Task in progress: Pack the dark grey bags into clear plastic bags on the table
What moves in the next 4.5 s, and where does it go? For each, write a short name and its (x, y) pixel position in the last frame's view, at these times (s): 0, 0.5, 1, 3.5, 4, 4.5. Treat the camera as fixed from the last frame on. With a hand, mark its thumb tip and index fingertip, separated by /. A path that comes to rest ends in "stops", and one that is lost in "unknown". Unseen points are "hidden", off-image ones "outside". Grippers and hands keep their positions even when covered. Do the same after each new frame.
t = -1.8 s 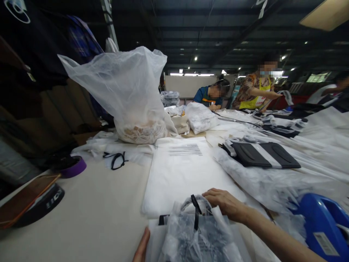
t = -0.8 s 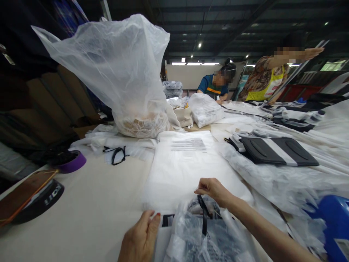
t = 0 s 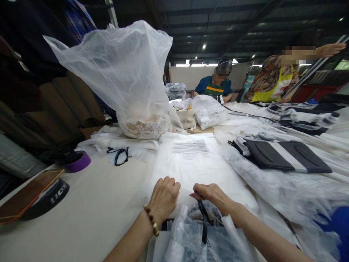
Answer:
dark grey bag with wrapped handles: (203, 240) (203, 240) (203, 240) outside outside outside
clear plastic bag with printed text: (192, 171) (191, 172) (191, 171) (192, 210) (192, 215) (198, 218)
left hand: (173, 190)/(176, 192) (142, 188)/(144, 193) (148, 184)/(143, 183) unknown
right hand: (193, 194)/(198, 197) (245, 201)/(239, 201) (241, 191)/(246, 191) outside outside outside

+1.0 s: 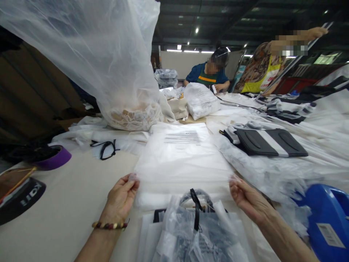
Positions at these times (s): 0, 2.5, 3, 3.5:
dark grey bag with wrapped handles: (195, 234) (186, 246) (186, 252) (194, 258)
clear plastic bag with printed text: (183, 162) (184, 199) (184, 203) (191, 206)
right hand: (231, 177)/(235, 177) (261, 250)/(246, 243) (247, 240)/(240, 242) (243, 255)/(234, 246)

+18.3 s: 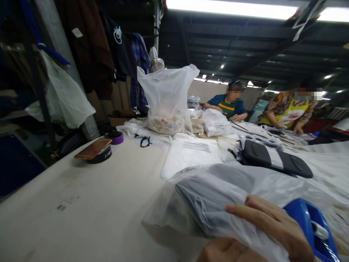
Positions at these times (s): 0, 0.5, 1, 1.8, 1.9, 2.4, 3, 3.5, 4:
dark grey bag with wrapped handles: (226, 207) (209, 193) (219, 195) (231, 202) (232, 203) (231, 204) (226, 211) (231, 221) (240, 230)
clear plastic bag with printed text: (229, 200) (224, 189) (232, 188) (257, 202) (258, 202) (254, 204) (251, 211) (257, 222) (260, 229)
right hand: (246, 221)/(228, 208) (253, 191)/(253, 192) (311, 154)/(299, 159) (266, 177)/(258, 177) (267, 172)/(262, 180) (264, 170)/(256, 175) (249, 173)/(249, 181) (256, 172)/(257, 180) (249, 181)/(261, 189)

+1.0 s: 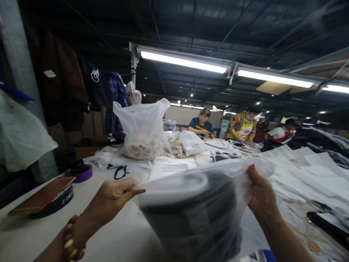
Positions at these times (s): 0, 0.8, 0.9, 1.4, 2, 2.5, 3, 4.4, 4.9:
dark grey bag with wrapped handles: (194, 218) (190, 224) (191, 224) (195, 226) (196, 233) (198, 238) (204, 244) (169, 222) (167, 222)
clear plastic bag with printed text: (202, 207) (223, 215) (224, 215) (222, 218) (221, 227) (225, 240) (227, 244) (170, 233) (171, 230)
left hand: (144, 189)/(134, 198) (160, 188)/(154, 194) (159, 186)/(153, 193) (183, 186)/(175, 186) (180, 200)/(173, 213) (187, 190)/(174, 199) (194, 232)/(179, 225) outside (185, 260)/(188, 261)
right hand: (247, 166)/(244, 171) (220, 191)/(217, 192) (220, 187)/(220, 194) (220, 185)/(217, 191) (212, 190)/(214, 197) (215, 188)/(219, 195) (212, 198)/(223, 203) outside outside

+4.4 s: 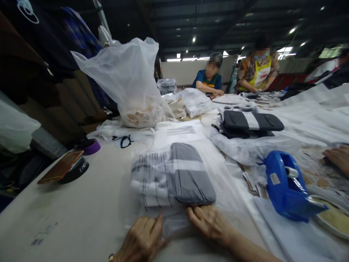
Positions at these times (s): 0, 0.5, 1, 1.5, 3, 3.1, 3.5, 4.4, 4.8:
clear plastic bag with printed text: (176, 186) (176, 184) (176, 186) (177, 181) (175, 171) (175, 171) (177, 174) (174, 185) (174, 185)
left hand: (166, 237)/(164, 221) (189, 205)/(192, 205) (188, 207)/(193, 205) (197, 207)/(200, 200) unknown
right hand: (196, 216)/(187, 212) (194, 218)/(187, 214) (219, 231)/(210, 223) (240, 184)/(243, 190) (204, 139)/(207, 143) (204, 142)/(206, 144) (206, 143)/(208, 145) (184, 160)/(187, 149) (185, 179)/(183, 167)

